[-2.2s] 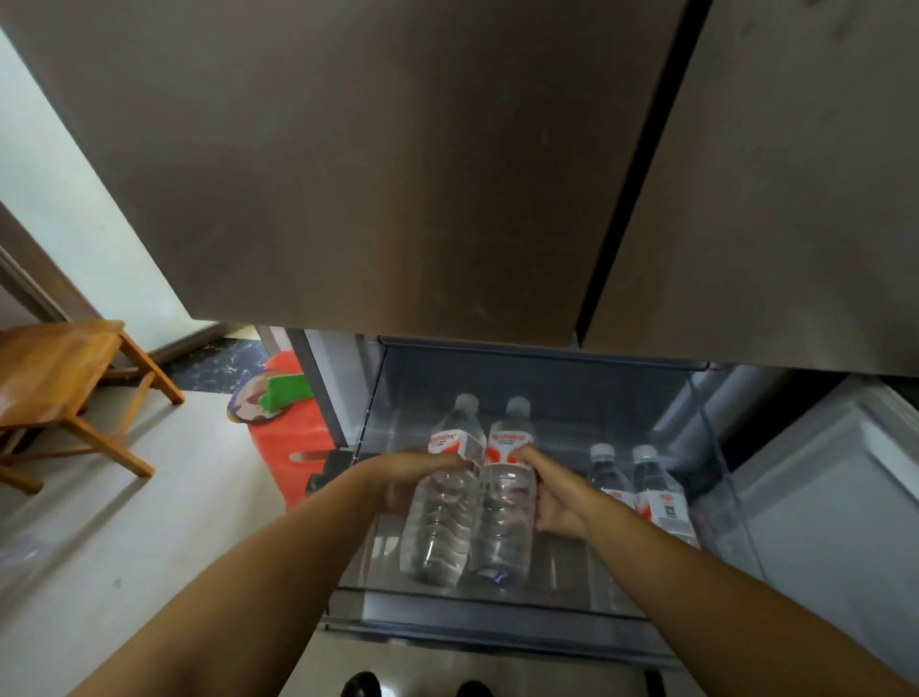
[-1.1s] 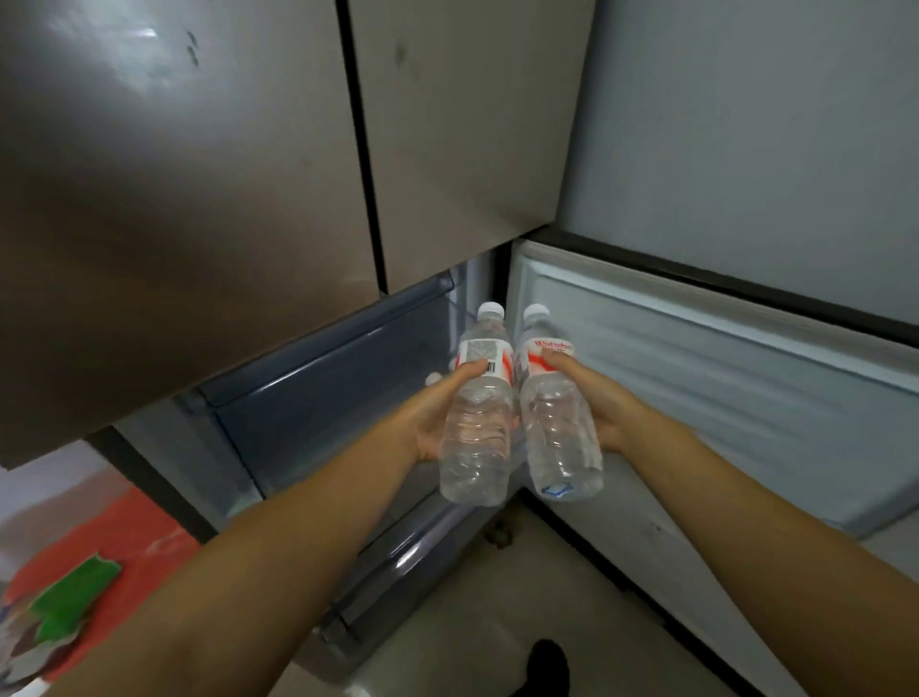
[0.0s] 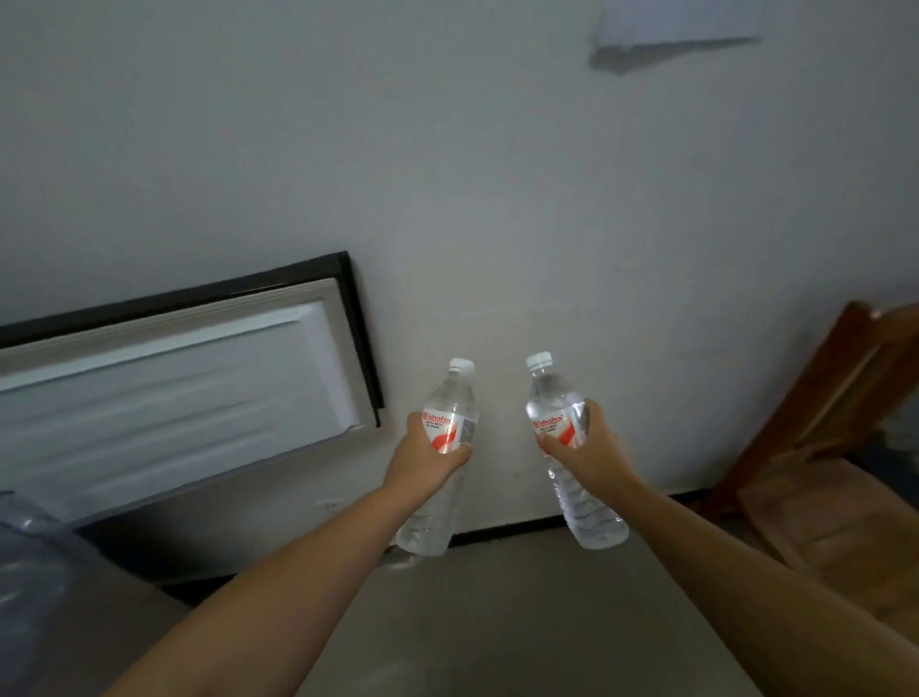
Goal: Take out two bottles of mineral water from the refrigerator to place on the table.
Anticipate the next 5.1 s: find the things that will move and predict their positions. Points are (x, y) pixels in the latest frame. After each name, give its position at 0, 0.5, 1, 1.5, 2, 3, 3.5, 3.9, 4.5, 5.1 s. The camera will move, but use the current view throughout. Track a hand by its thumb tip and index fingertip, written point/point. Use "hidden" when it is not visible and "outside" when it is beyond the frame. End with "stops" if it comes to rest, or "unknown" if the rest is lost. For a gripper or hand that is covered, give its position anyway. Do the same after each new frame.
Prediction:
clear water bottle with red-white label: (439, 458) (626, 416) (822, 480) outside outside hidden hidden hidden hidden hidden
clear water bottle with red-white label: (573, 453) (771, 476) outside outside outside hidden hidden hidden hidden hidden
left hand: (474, 445)/(439, 419) (663, 417)/(637, 387) (870, 500)/(859, 462) outside outside unknown
right hand: (538, 437)/(568, 418) (745, 434)/(797, 432) outside outside unknown

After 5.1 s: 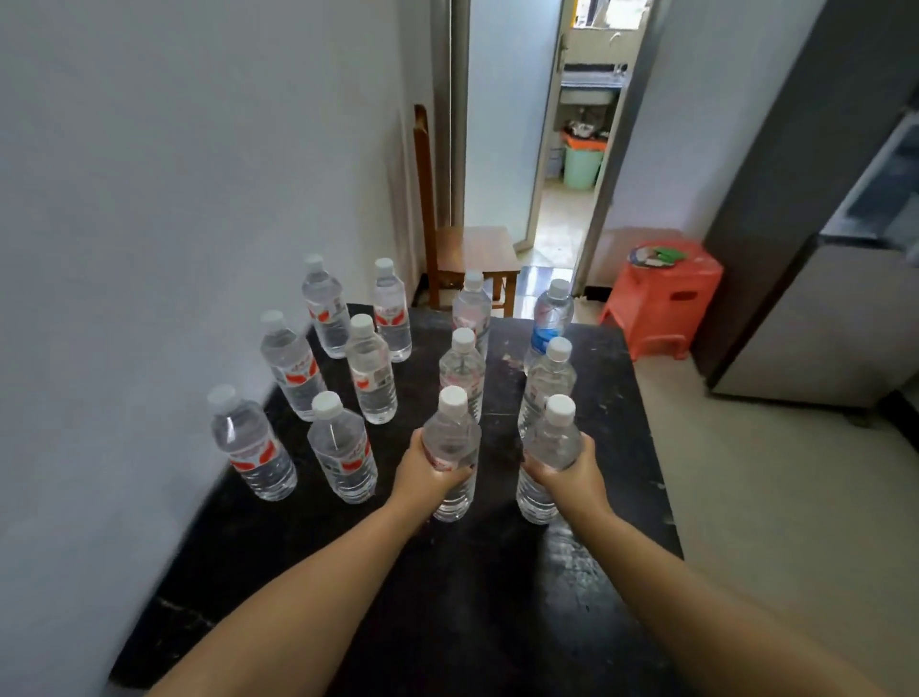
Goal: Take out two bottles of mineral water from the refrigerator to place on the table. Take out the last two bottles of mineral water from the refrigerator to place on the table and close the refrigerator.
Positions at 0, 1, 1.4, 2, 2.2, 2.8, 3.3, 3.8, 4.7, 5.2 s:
clear water bottle with red-white label: (547, 460) (555, 482) (555, 482) hidden hidden hidden hidden hidden hidden hidden
left hand: (473, 472)/(441, 431) (451, 516)/(421, 469) (326, 536)/(300, 493) outside unknown
right hand: (522, 458)/(557, 434) (503, 554)/(529, 543) (396, 530)/(415, 511) outside outside unknown

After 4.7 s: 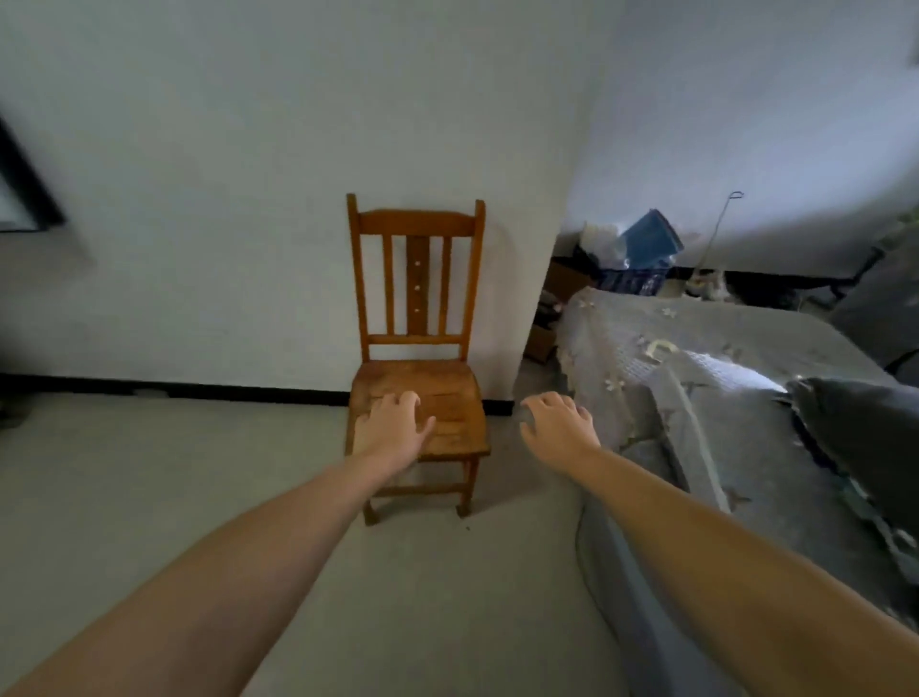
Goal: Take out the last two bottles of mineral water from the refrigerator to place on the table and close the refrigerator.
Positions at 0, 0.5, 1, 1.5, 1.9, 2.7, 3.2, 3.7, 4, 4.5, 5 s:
left hand: (435, 414)/(419, 402) (197, 376)/(177, 374) (8, 335)/outside outside outside outside outside outside outside outside outside
right hand: (523, 417)/(522, 400) (281, 355)/(280, 347) (112, 314)/(115, 308) (13, 252)/(10, 250) outside outside outside outside outside outside outside

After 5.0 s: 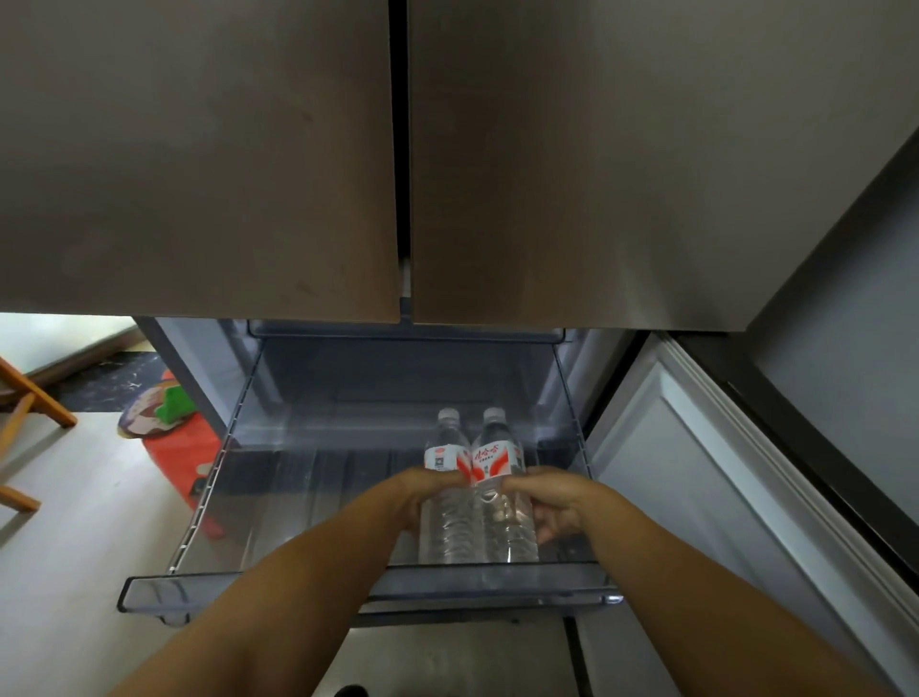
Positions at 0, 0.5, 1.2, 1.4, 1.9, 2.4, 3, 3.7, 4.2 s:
clear water bottle with red-white label: (448, 489) (461, 448) (567, 571) outside outside hidden hidden hidden hidden
clear water bottle with red-white label: (501, 487) (524, 448) outside outside hidden hidden hidden hidden hidden
left hand: (481, 494)/(464, 493) (486, 411)/(493, 429) (600, 634)/(589, 557) outside unknown
right hand: (485, 498)/(491, 494) (506, 401)/(490, 424) outside outside unknown

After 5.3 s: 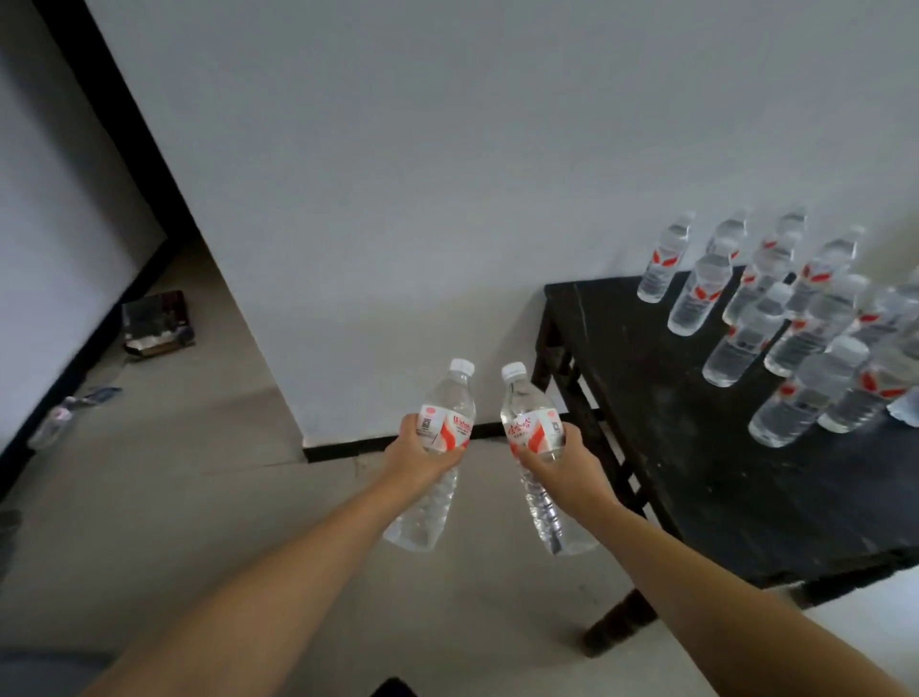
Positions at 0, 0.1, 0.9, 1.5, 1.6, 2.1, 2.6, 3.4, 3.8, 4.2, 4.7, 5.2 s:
clear water bottle with red-white label: (434, 457) (452, 433) (566, 282) (609, 280) (609, 281) (610, 282) (610, 282) (610, 282) hidden hidden hidden hidden
clear water bottle with red-white label: (544, 460) (551, 437) (612, 292) (636, 285) (640, 291) (636, 290) (636, 290) hidden hidden hidden hidden hidden
left hand: (468, 443)/(437, 422) (486, 422)/(458, 399) (567, 279)/(568, 260) (614, 274)/(613, 258) (613, 276)/(612, 259) (595, 271)/(592, 248) (526, 267)/(527, 255) (373, 295)/(358, 291) (221, 421)/(183, 426) outside unknown
right hand: (512, 445)/(547, 427) (523, 423)/(557, 413) (597, 293)/(634, 295) (621, 295)/(653, 288) (622, 302)/(656, 298) (616, 305)/(660, 305) (561, 290)/(579, 279) (409, 282)/(402, 267) (259, 378)/(234, 369) outside unknown

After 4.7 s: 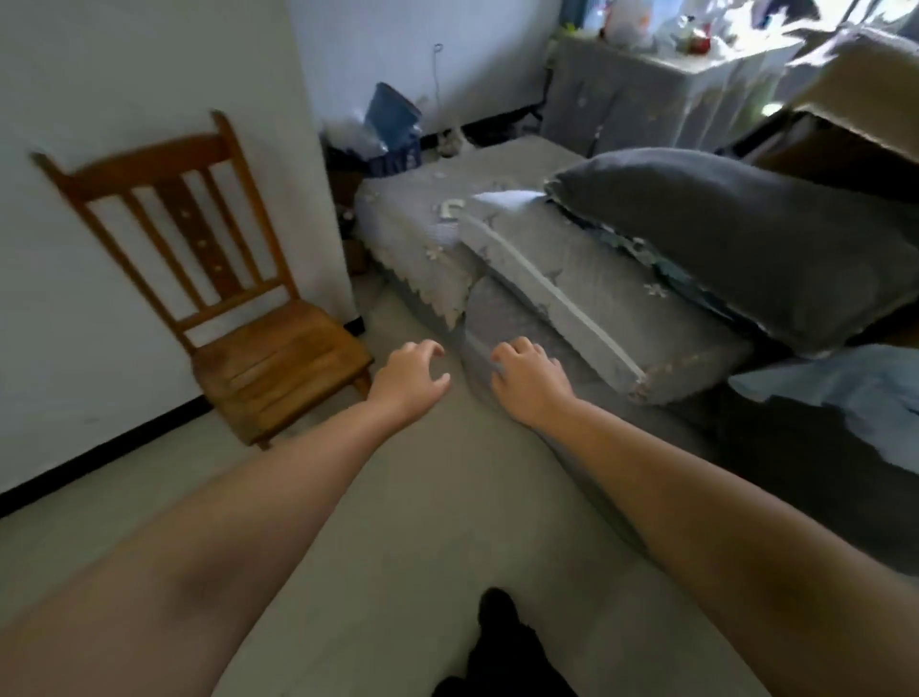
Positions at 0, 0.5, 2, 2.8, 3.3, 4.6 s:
left hand: (448, 373)/(440, 354) (182, 299)/(165, 303) outside unknown
right hand: (496, 370)/(496, 358) (231, 280)/(224, 275) outside outside outside unknown

